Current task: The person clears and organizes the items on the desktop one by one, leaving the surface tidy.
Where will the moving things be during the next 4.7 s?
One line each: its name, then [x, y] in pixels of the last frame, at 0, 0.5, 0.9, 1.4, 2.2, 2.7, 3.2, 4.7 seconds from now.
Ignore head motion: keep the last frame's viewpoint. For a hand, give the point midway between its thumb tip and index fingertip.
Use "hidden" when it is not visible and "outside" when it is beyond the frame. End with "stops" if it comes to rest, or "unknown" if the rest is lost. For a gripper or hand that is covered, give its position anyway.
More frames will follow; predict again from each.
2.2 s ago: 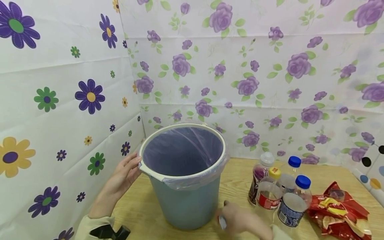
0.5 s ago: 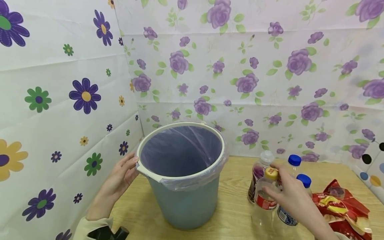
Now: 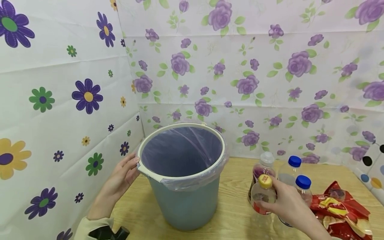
clear bottle with yellow cap and red label: [262, 203] [261, 188] [264, 166] [264, 145] [229, 138] hidden hidden hidden
right hand: [255, 190] [257, 174] [265, 157] [269, 140] [238, 129] [238, 132] [254, 145] [253, 166]

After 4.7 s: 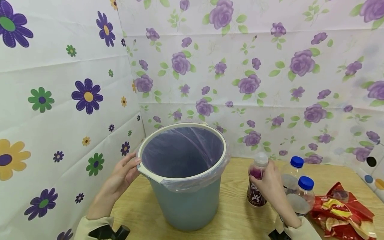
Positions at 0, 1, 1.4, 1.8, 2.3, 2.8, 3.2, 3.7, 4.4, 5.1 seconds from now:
purple bottle with white cap: [257, 180] [257, 166] [256, 160] [254, 155] [254, 147] [255, 131] [254, 119] [237, 121] [189, 166] [189, 166]
right hand: [255, 167] [254, 156] [254, 152] [253, 149] [253, 141] [254, 125] [252, 113] [238, 116] [236, 129] [261, 145]

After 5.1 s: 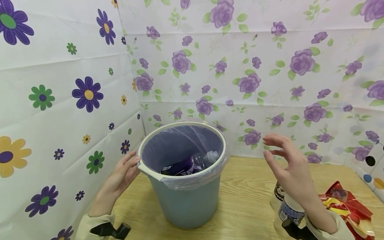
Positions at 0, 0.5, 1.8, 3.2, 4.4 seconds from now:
clear bottle with blue cap and blue label: [293, 209] [293, 209] [293, 209] [279, 193] [251, 162]
right hand: [260, 144] [267, 151] [294, 176] [286, 179] [283, 156]

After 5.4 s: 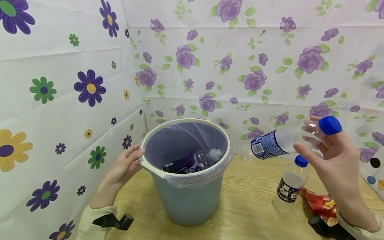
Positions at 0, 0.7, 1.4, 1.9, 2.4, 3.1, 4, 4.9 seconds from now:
clear bottle with blue cap and blue label: [276, 143] [276, 126] [217, 148] hidden hidden hidden hidden hidden
right hand: [297, 133] [298, 116] [236, 135] [247, 141] [274, 148] [301, 148] [297, 160] [289, 166]

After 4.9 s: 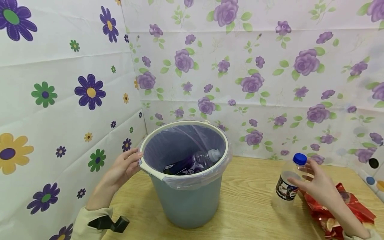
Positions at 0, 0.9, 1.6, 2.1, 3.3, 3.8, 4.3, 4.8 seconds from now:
clear bottle with blue cap and black label: [288, 185] [280, 169] [272, 156] [269, 145] [269, 120] [235, 131] [209, 153] [190, 166]
right hand: [287, 167] [286, 157] [284, 145] [286, 136] [291, 112] [253, 124] [229, 131] [252, 135]

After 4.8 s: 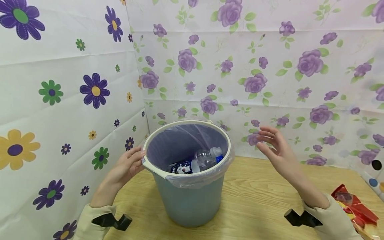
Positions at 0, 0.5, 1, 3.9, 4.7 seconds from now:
red snack bag: [352, 213] [352, 213] [352, 213] [330, 198] [313, 180]
right hand: [255, 135] [270, 149] [284, 161] [309, 187] [296, 176]

